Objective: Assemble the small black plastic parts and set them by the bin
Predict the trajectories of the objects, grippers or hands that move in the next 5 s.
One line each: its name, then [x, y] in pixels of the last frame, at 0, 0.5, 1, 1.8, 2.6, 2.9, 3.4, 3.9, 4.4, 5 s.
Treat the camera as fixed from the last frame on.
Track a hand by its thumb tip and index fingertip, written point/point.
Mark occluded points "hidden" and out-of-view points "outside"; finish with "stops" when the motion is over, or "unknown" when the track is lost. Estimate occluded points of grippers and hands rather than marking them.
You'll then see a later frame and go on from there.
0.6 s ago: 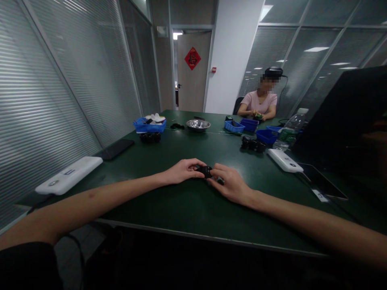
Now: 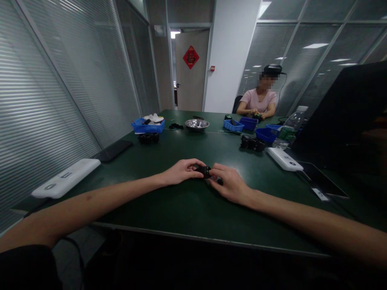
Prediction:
right hand: [210, 180]/[210, 181] [208, 174]/[210, 169] [209, 175]/[205, 167] stops

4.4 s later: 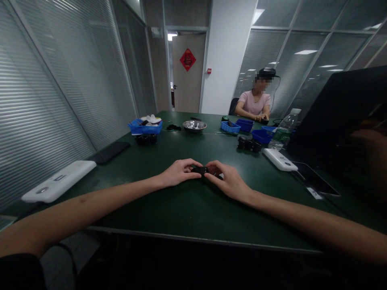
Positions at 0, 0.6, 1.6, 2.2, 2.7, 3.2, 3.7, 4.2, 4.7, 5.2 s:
left hand: [201, 176]/[203, 167] [199, 178]/[203, 166] [200, 179]/[205, 163] [201, 175]/[204, 159] [200, 173]/[204, 160] [201, 173]/[207, 160] [202, 181]/[207, 166] [203, 179]/[208, 172] stops
right hand: [207, 176]/[205, 170] [206, 179]/[204, 169] [206, 183]/[202, 171] [206, 179]/[207, 167] stops

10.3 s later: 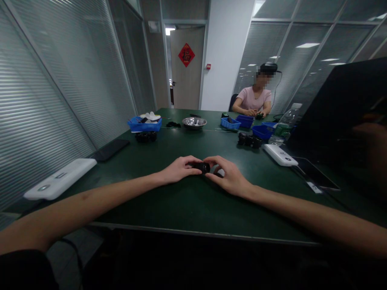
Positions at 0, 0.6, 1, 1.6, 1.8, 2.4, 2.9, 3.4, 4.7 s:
black plastic cylindrical housing: [198, 166] [199, 163] [194, 162] [192, 163] [192, 163] [192, 163] [195, 166] [196, 167] [206, 168]
round black plastic cap: [206, 168] [210, 160] [210, 167] [211, 168] [211, 168] [211, 167] [209, 167] [212, 163] [209, 165]
left hand: [202, 172]/[205, 165] [201, 168]/[201, 161] [198, 165]/[198, 160] [197, 170]/[193, 160] [197, 170]/[193, 160] [198, 168]/[193, 159] [200, 174]/[199, 165] [200, 174]/[201, 165] [188, 153]/[190, 149]
right hand: [207, 175]/[205, 162] [213, 168]/[210, 154] [212, 173]/[210, 163] [210, 173]/[209, 166] [210, 173]/[209, 166] [209, 172]/[209, 164] [209, 172]/[206, 163] [213, 169]/[211, 159] [209, 173]/[203, 163]

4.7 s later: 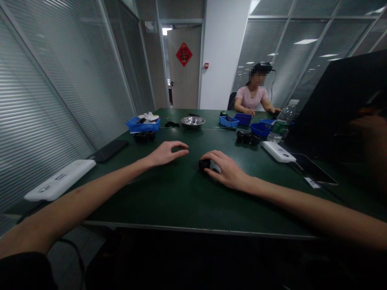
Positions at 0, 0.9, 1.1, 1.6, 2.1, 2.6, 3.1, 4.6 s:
black plastic cylindrical housing: [204, 165] [255, 142] stops
round black plastic cap: [206, 163] [256, 139] stops
black plastic cylindrical housing: [151, 137] [151, 136] [153, 136] [165, 140] [161, 138] [158, 136] [157, 136] [181, 150]
left hand: [186, 152]/[188, 148] [156, 140]/[153, 134] [156, 140]/[154, 136] [170, 144]/[169, 137] [165, 142]/[165, 136] [161, 140]/[162, 135] [159, 141]/[159, 134] [184, 157]/[187, 145]
right hand: [208, 171]/[201, 161] [257, 144]/[258, 138] [257, 143]/[260, 137] [227, 148]/[225, 143] [218, 159]/[215, 157] [216, 163]/[213, 160] [215, 163]/[213, 161] [211, 164]/[208, 156]

